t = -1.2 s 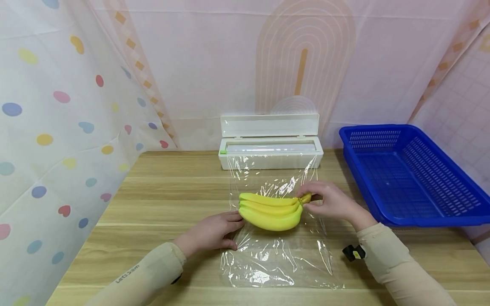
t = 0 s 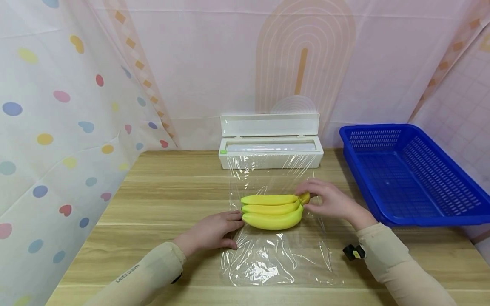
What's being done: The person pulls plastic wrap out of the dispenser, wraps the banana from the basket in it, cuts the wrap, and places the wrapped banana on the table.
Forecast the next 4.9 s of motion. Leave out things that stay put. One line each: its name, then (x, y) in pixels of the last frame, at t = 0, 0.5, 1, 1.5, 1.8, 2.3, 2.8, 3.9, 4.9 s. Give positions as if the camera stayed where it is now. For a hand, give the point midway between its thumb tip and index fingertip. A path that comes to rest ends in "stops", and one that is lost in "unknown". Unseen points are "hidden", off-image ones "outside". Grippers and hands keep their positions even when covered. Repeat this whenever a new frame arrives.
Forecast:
left hand: (230, 233) (231, 234) (229, 233) (221, 234) (216, 239) (213, 260) (211, 267) (213, 270) (216, 257)
right hand: (289, 199) (293, 197) (303, 200) (309, 212) (313, 218) (319, 240) (322, 265) (321, 280) (325, 262)

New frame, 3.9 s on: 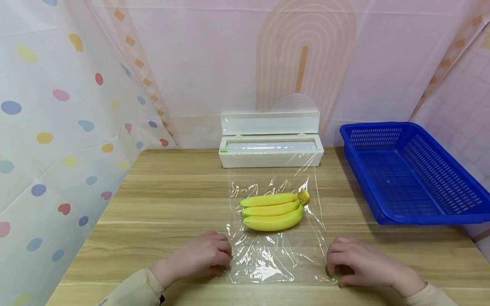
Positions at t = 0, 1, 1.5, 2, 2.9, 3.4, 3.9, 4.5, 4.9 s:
clear plastic wrap sheet: (278, 233) (277, 230) (277, 224) (276, 214) (273, 202) stops
left hand: (214, 268) (217, 256) (216, 238) (217, 229) (211, 207) (211, 205) (212, 207) (218, 209) (219, 209)
right hand: (322, 278) (325, 260) (324, 233) (324, 214) (320, 192) (313, 183) (308, 182) (305, 188) (302, 190)

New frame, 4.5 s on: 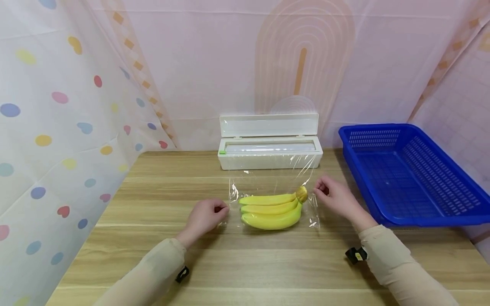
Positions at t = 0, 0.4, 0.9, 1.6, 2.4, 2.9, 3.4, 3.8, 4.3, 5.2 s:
left hand: (217, 211) (218, 211) (217, 210) (219, 218) (214, 210) (230, 215) (241, 223) (243, 223) (244, 221) (245, 218)
right hand: (304, 190) (301, 192) (301, 191) (301, 191) (302, 191) (309, 183) (286, 217) (282, 219) (280, 218) (278, 211)

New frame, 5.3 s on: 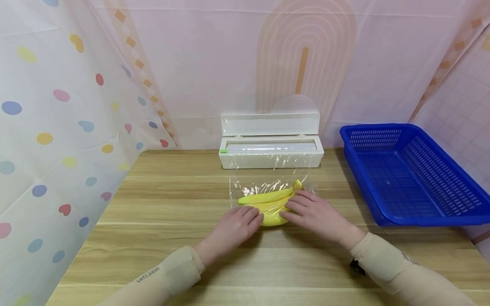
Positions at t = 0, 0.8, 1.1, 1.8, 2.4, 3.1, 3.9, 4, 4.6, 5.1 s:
yellow banana bunch: (271, 206) (271, 201) (271, 199) (270, 194) (269, 187) (269, 182) (268, 178) stops
clear plastic wrap sheet: (272, 196) (272, 191) (272, 189) (271, 185) (270, 181) (270, 178) (269, 174) stops
left hand: (245, 216) (243, 203) (243, 200) (241, 189) (240, 178) (239, 170) (237, 165) stops
right hand: (279, 210) (276, 202) (275, 200) (275, 194) (273, 186) (273, 176) (271, 169) stops

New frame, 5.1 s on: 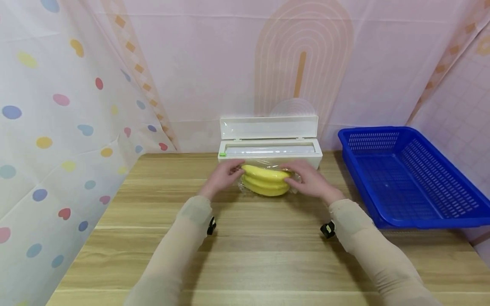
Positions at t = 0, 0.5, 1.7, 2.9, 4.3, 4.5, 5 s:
clear plastic wrap sheet: (266, 177) hidden (280, 172) stops
left hand: (234, 166) (227, 170) (215, 153) (217, 158) stops

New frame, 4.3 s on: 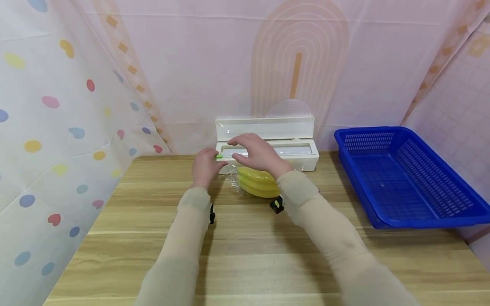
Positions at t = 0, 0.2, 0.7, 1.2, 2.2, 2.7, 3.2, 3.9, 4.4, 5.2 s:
right hand: (220, 150) (216, 150) (211, 150) (208, 157) (205, 158) (207, 160) (209, 161) (208, 159) stops

